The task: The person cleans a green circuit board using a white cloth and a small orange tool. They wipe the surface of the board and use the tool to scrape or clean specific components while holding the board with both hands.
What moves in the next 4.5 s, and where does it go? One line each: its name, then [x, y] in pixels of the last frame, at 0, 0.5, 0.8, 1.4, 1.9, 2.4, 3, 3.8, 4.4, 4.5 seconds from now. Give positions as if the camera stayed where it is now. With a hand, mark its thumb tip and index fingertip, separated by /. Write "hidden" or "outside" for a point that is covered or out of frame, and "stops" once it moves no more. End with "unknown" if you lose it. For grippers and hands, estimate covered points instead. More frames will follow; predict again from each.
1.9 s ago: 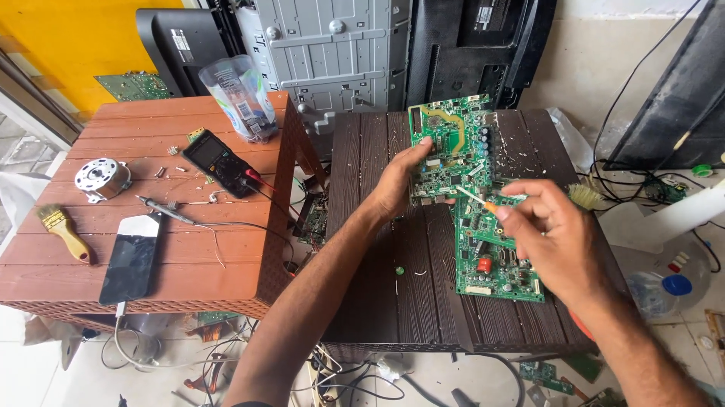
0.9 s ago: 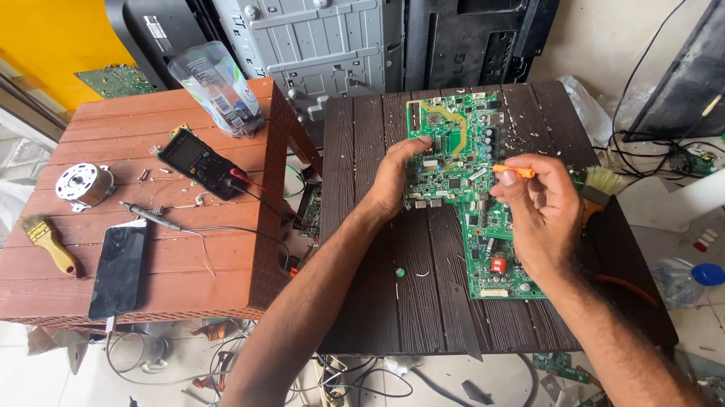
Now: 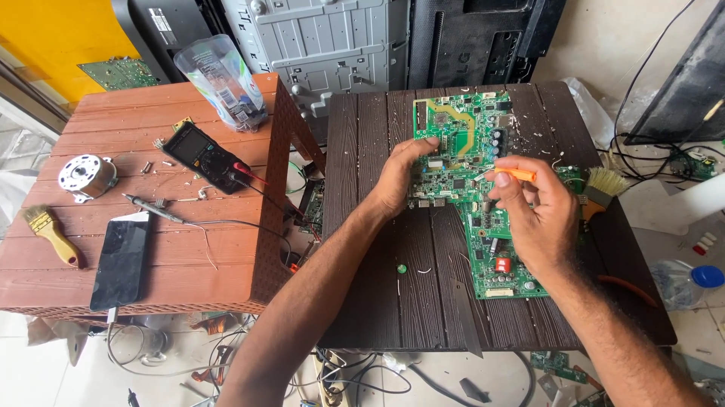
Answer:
green circuit board with yellow stripe: [459, 149] [459, 148] [459, 144] [486, 149] [503, 155] [504, 152] [501, 162] [510, 169] [514, 177] [515, 175]
small orange screwdriver: [510, 173] [488, 185] [480, 183] [506, 190] [532, 199] [540, 214] [548, 180] [555, 164] [565, 161] [568, 161]
left hand: [436, 140]/[435, 141] [439, 136]/[434, 139] [439, 133]/[434, 137] [471, 143]/[469, 165] [490, 150]/[487, 174] [477, 139]/[482, 156] [474, 147]/[484, 160] [492, 155]/[500, 172] [495, 161]/[493, 184] [495, 160]/[493, 185]
right hand: [501, 176]/[497, 166] [483, 187]/[478, 171] [475, 185]/[468, 166] [489, 184]/[492, 168] [508, 189]/[514, 178] [518, 205]/[519, 182] [532, 172]/[536, 152] [539, 156]/[546, 132] [541, 147]/[552, 147] [542, 146]/[553, 147]

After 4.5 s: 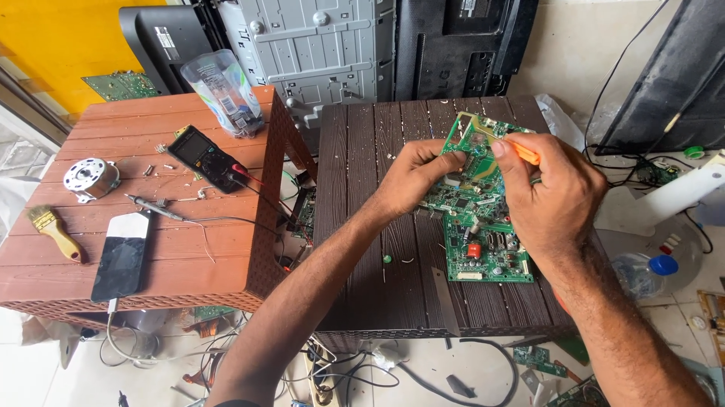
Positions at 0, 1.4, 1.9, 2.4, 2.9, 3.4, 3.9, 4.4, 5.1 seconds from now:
green circuit board with yellow stripe: [480, 167] [424, 165] [419, 199] [426, 222] [428, 223] [424, 221] [421, 216] [438, 190] [444, 200]
small orange screwdriver: [514, 147] [412, 267] stops
flat metal scraper blade: [444, 300] [439, 293] [474, 283] [481, 186] [466, 191] [465, 185] [484, 182] [477, 162] [454, 150]
left hand: [463, 155]/[463, 177] [404, 144]/[411, 146] [413, 154]/[424, 152] [423, 165]/[434, 172] [428, 165]/[434, 174] [422, 160]/[432, 170] [417, 150]/[432, 170] [420, 128]/[431, 149] [429, 142]/[439, 162]
right hand: [500, 140]/[510, 142] [465, 325]/[450, 315] [498, 300]/[490, 301] [494, 209]/[487, 194] [478, 211]/[469, 189] [478, 207]/[476, 197] [491, 172]/[495, 163] [467, 142]/[470, 129] [468, 150]/[459, 142]

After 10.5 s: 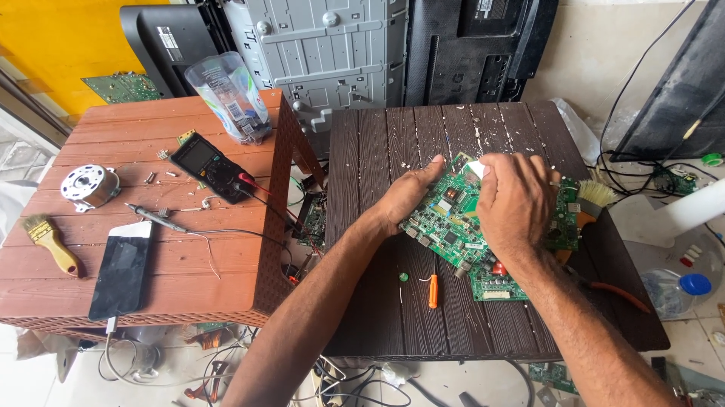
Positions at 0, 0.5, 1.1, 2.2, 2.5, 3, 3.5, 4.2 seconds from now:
flat metal scraper blade: [477, 168] [475, 170] [471, 173] [464, 178] [474, 171] [472, 172] stops
right hand: [494, 168]/[484, 164] [491, 167]/[483, 165] [488, 169]/[479, 167] [480, 173]/[471, 172] [491, 167]/[482, 164] [491, 168]/[483, 167] [486, 170]/[479, 169] [483, 171]/[477, 170]

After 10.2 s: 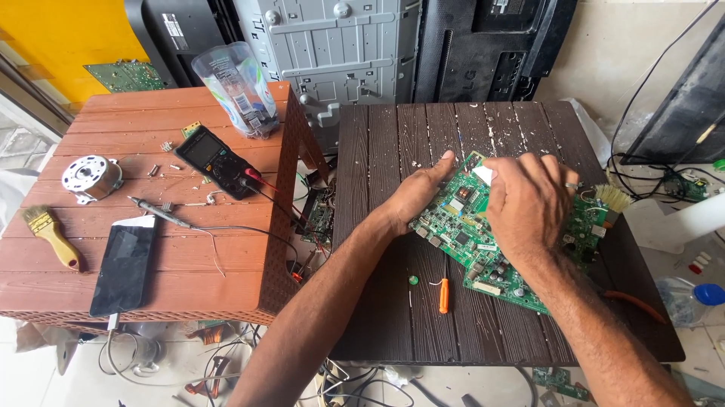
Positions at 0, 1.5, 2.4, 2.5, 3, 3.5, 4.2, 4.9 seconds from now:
green circuit board with yellow stripe: [470, 213] [470, 188] [472, 139] [473, 144] [480, 150] [502, 158] [538, 153] [532, 151]
flat metal scraper blade: [484, 173] [566, 138] [489, 247] [485, 261] [479, 282] stops
left hand: [458, 142]/[469, 171] [450, 150]/[463, 154] [453, 120]/[466, 134] [454, 123]/[462, 128] [433, 132]/[438, 125] [450, 128]/[466, 137] [462, 114]/[479, 139] [485, 143]/[493, 169]
right hand: [503, 177]/[491, 167] [575, 142]/[576, 122] [491, 236]/[485, 229] [484, 250]/[480, 242] [510, 226]/[502, 226] [528, 209]/[525, 194] [586, 188]/[577, 184] [590, 182]/[582, 181]

